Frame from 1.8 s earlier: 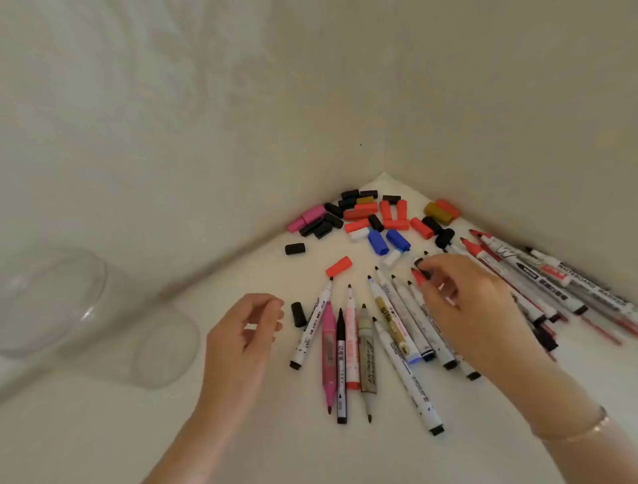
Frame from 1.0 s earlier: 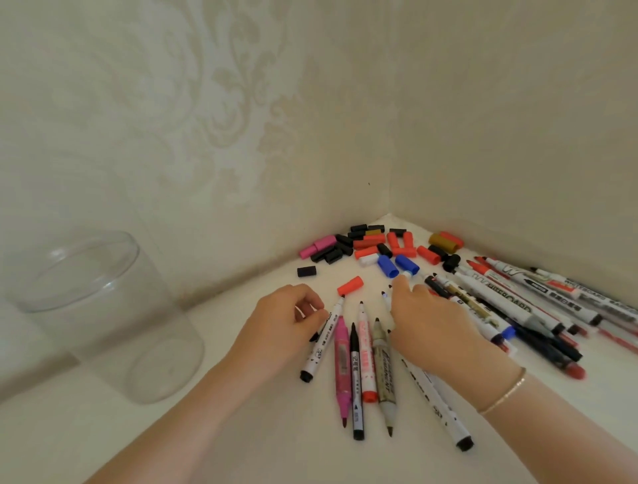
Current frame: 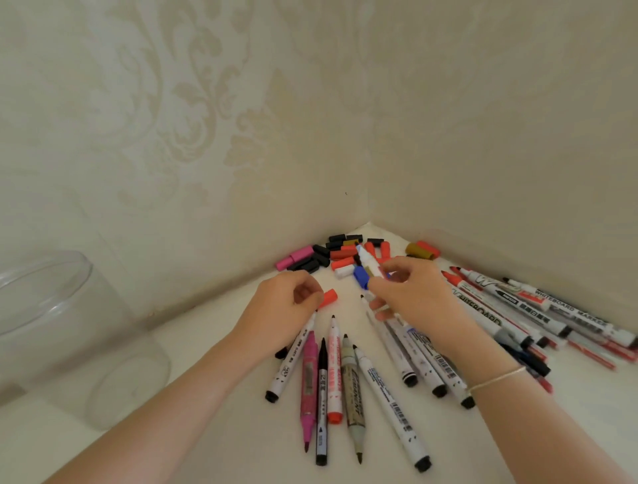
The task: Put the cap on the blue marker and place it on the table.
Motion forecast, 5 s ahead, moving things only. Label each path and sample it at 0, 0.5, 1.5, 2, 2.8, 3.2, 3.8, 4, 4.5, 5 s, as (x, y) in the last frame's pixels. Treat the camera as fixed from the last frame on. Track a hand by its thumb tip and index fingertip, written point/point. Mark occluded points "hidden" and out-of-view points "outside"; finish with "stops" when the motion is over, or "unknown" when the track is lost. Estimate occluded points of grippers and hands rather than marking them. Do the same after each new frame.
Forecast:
white marker with blue tip and gold label: (375, 269) (433, 262) (408, 251) (413, 262) (415, 265) (413, 264) (410, 260) (405, 261) (268, 253) (236, 298)
blue cap: (362, 276) (363, 280) (351, 229) (363, 239) (369, 246) (359, 243) (363, 243) (360, 244) (305, 232) (268, 276)
left hand: (323, 291)/(326, 293) (351, 279)/(376, 264) (354, 232)/(362, 225) (368, 242)/(378, 236) (378, 255)/(385, 248) (391, 249)/(389, 253) (392, 236)/(382, 249) (388, 243)/(377, 245) (295, 236)/(300, 228) (248, 281)/(252, 279)
right hand: (366, 277)/(368, 266) (420, 256)/(406, 261) (400, 261)/(390, 246) (393, 268)/(390, 250) (397, 273)/(388, 251) (387, 269)/(385, 253) (381, 263)/(383, 253) (377, 263)/(380, 254) (384, 264)/(379, 226) (388, 273)/(371, 250)

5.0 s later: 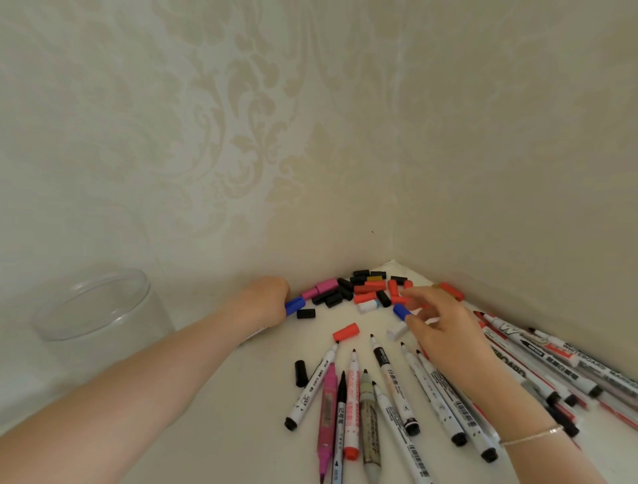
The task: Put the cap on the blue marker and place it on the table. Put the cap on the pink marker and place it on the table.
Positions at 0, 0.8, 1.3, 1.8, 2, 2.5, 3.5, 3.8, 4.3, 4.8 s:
white marker with blue tip and gold label: (263, 323) (246, 324) stops
pink double-ended marker: (327, 419) (328, 423) (328, 340) (286, 307) (288, 302) (283, 280) (314, 266) (316, 267) (320, 274) (314, 286)
large pink cap: (326, 286) (326, 286) (326, 286) (320, 288) (324, 289) (334, 241) (349, 247) (353, 250) (351, 245) (327, 267)
left hand: (275, 308)/(279, 306) (347, 378)/(322, 387) (336, 308)/(330, 332) (291, 282)/(288, 299) (292, 278)/(289, 294) (297, 252)/(297, 272) (327, 251)/(320, 270) (327, 254)/(322, 273) (324, 268)/(325, 281) (321, 279)/(325, 285)
right hand: (410, 312)/(395, 289) (362, 332)/(353, 321) (374, 316)/(362, 297) (326, 281)/(320, 282) (334, 281)/(330, 280) (331, 237)/(326, 228) (350, 235)/(335, 225) (353, 241)/(338, 231) (350, 233)/(358, 230) (328, 245)/(337, 251)

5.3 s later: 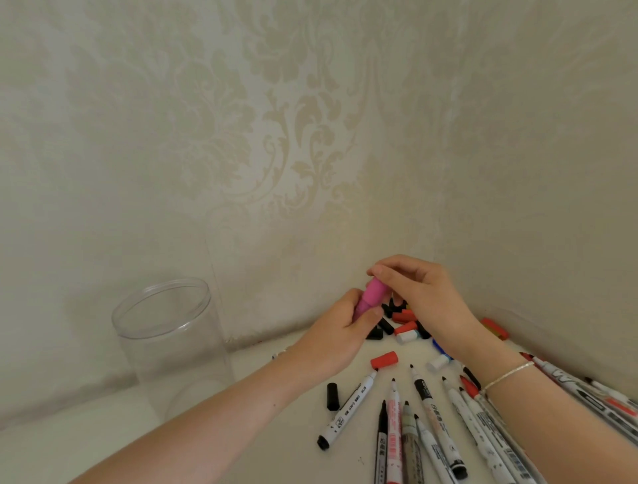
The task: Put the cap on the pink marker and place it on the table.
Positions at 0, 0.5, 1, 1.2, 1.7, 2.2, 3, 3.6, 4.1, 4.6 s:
pink double-ended marker: (360, 311) (333, 326) (326, 329) (322, 323) hidden hidden (349, 272) (341, 267) (376, 294) (370, 290)
large pink cap: (375, 291) (345, 288) (341, 291) (334, 286) (326, 276) (326, 259) (325, 236) (310, 239) hidden hidden
small pink cap: (345, 312) (345, 312) (345, 312) (345, 312) (354, 299) (362, 286) (387, 301) (379, 300) (401, 282) (397, 276)
left hand: (381, 305)/(379, 315) (344, 254)/(346, 323) (355, 269)/(335, 314) (345, 269)/(327, 309) (353, 274)/(320, 301) (356, 265)/(346, 296) (336, 244)/(330, 217) (326, 244)/(313, 221) (375, 288)/(374, 284) (381, 294)/(388, 273)
right hand: (377, 270)/(367, 275) (351, 274)/(332, 271) (347, 278)/(328, 269) (348, 272)/(325, 277) (353, 317)/(346, 320) (361, 280)/(351, 271) (391, 301)/(384, 293) (382, 304)/(373, 295) (406, 274)/(399, 270) (404, 264)/(399, 256)

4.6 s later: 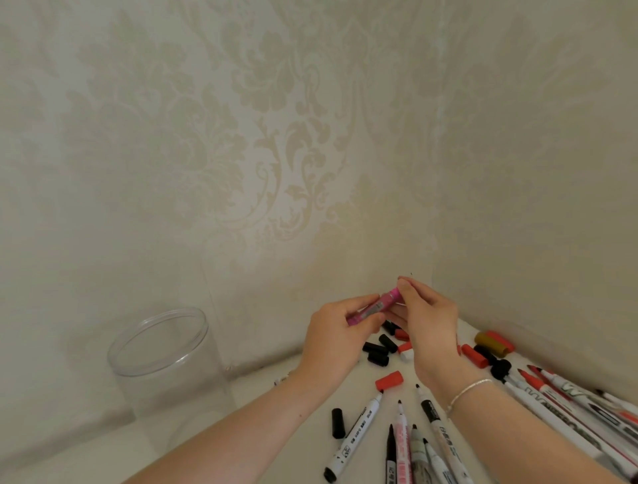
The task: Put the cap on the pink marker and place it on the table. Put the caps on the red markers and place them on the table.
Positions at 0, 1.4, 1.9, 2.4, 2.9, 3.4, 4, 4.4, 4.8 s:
pink double-ended marker: (370, 310) (368, 314) (372, 325) (354, 314) (317, 337) (320, 349) (303, 361) stops
large pink cap: hidden (349, 360) (355, 362) (356, 352) hidden hidden (279, 372) stops
small pink cap: (395, 295) (383, 278) (389, 287) (352, 270) (327, 328) (335, 344) stops
red cap: (389, 381) (389, 381) (389, 381) (389, 381) (389, 381) (389, 381) (385, 374) (397, 340) (419, 334)
white marker with pink print and red end: (403, 445) (403, 445) (403, 445) (403, 445) (403, 445) (403, 445) (403, 445) (406, 473) (397, 431)
left hand: (381, 314)/(387, 292) (392, 299)/(381, 287) (389, 297)/(395, 295) (355, 277)/(363, 288) (316, 350)/(319, 339) (318, 347)/(312, 345) (385, 403)/(377, 395) (417, 422)/(387, 432) (410, 382)/(395, 397)
right hand: (402, 282)/(397, 274) (381, 259)/(365, 299) (383, 271)/(374, 311) (392, 265)/(335, 299) (415, 287)/(379, 311) (401, 314)/(388, 325) (395, 369)/(377, 368) (396, 344)/(389, 325) (418, 331)/(416, 320)

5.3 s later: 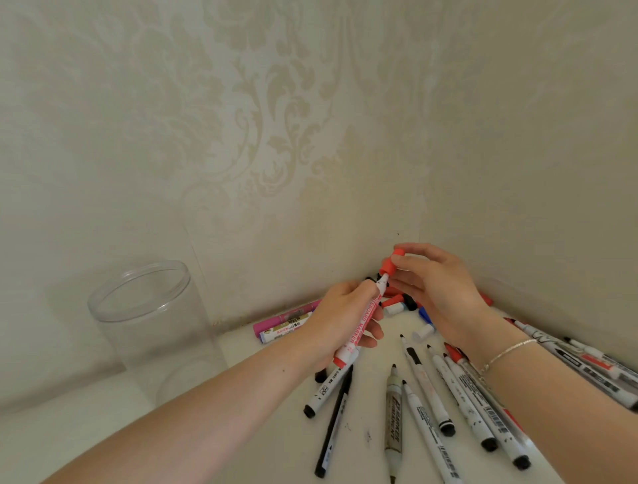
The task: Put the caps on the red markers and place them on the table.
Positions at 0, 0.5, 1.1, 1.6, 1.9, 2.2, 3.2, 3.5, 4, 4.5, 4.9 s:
red cap: (392, 262) (386, 275) (424, 284) (489, 305) (502, 309) (493, 362) (476, 352) (470, 339) (460, 336) (452, 326) (454, 308)
white marker with pink print and red end: (363, 321) (363, 324) (395, 332) (417, 344) (445, 344) (423, 339) (380, 383) (350, 367) stops
white marker with red tip and red label: hidden hidden (487, 394) (487, 394) (487, 394) (474, 390) (458, 388) (467, 403) (422, 400) (424, 393) (433, 383)
white marker with red tip and red label: hidden hidden hidden hidden hidden (525, 412) (525, 412) (525, 412) (465, 408) (477, 394) (477, 394)
left hand: (376, 288)/(384, 302) (385, 287)/(393, 302) (414, 302)/(427, 321) (443, 346)/(441, 344) (473, 360)/(462, 347) (444, 342)/(436, 335) (415, 334)/(405, 330) (488, 402)/(493, 381) (440, 360)/(409, 360) (444, 356)/(418, 352) (457, 347)/(427, 348)
right hand: (393, 259)/(391, 248) (386, 261)/(387, 266) (422, 270)/(424, 271) (484, 287)/(480, 287) (489, 290)/(486, 290) (471, 335)/(467, 339) (450, 328)/(451, 328) (453, 316)/(453, 315) (444, 314)/(451, 313) (439, 307)/(448, 307) (447, 290)/(455, 289)

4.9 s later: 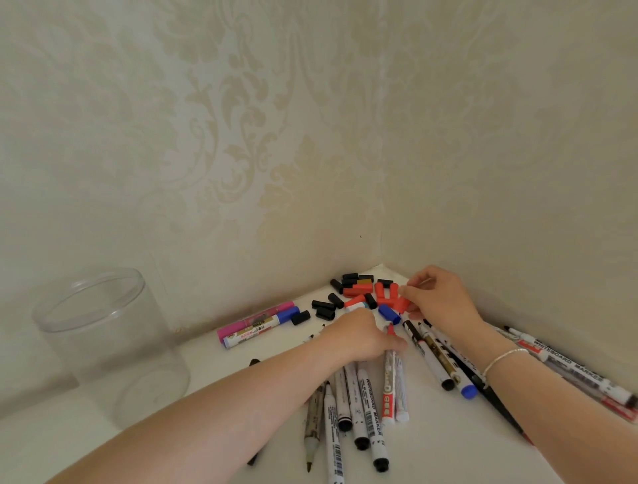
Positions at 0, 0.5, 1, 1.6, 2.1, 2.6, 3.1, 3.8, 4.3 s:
red cap: (402, 304) (392, 258) (374, 267) (379, 260) (364, 268) (300, 312) (302, 323) stops
white marker with red tip and red label: (390, 377) (367, 316) (355, 296) (364, 281) (347, 283) (284, 321) hidden hidden hidden
white marker with red tip and red label: (401, 384) (401, 384) (401, 384) (401, 384) (401, 384) (401, 384) (395, 374) (382, 286) (398, 269)
red cap: (354, 300) (354, 300) (354, 300) (354, 300) (354, 300) (354, 300) (354, 300) (355, 292) (354, 262)
left hand: (409, 341)/(383, 344) (388, 280)/(384, 285) (374, 272)/(376, 285) (374, 268)/(379, 282) (356, 269)/(361, 288) (294, 317)/(294, 311) (307, 307)/(306, 304) (362, 296)/(354, 298) (358, 254)/(355, 255)
right hand: (400, 288)/(407, 286) (399, 246)/(400, 245) (380, 252)/(382, 251) (383, 246)/(391, 250) (367, 255)/(374, 258) (383, 288)/(376, 288) (393, 346)/(395, 322) (378, 294)/(401, 278) (390, 271)/(390, 267)

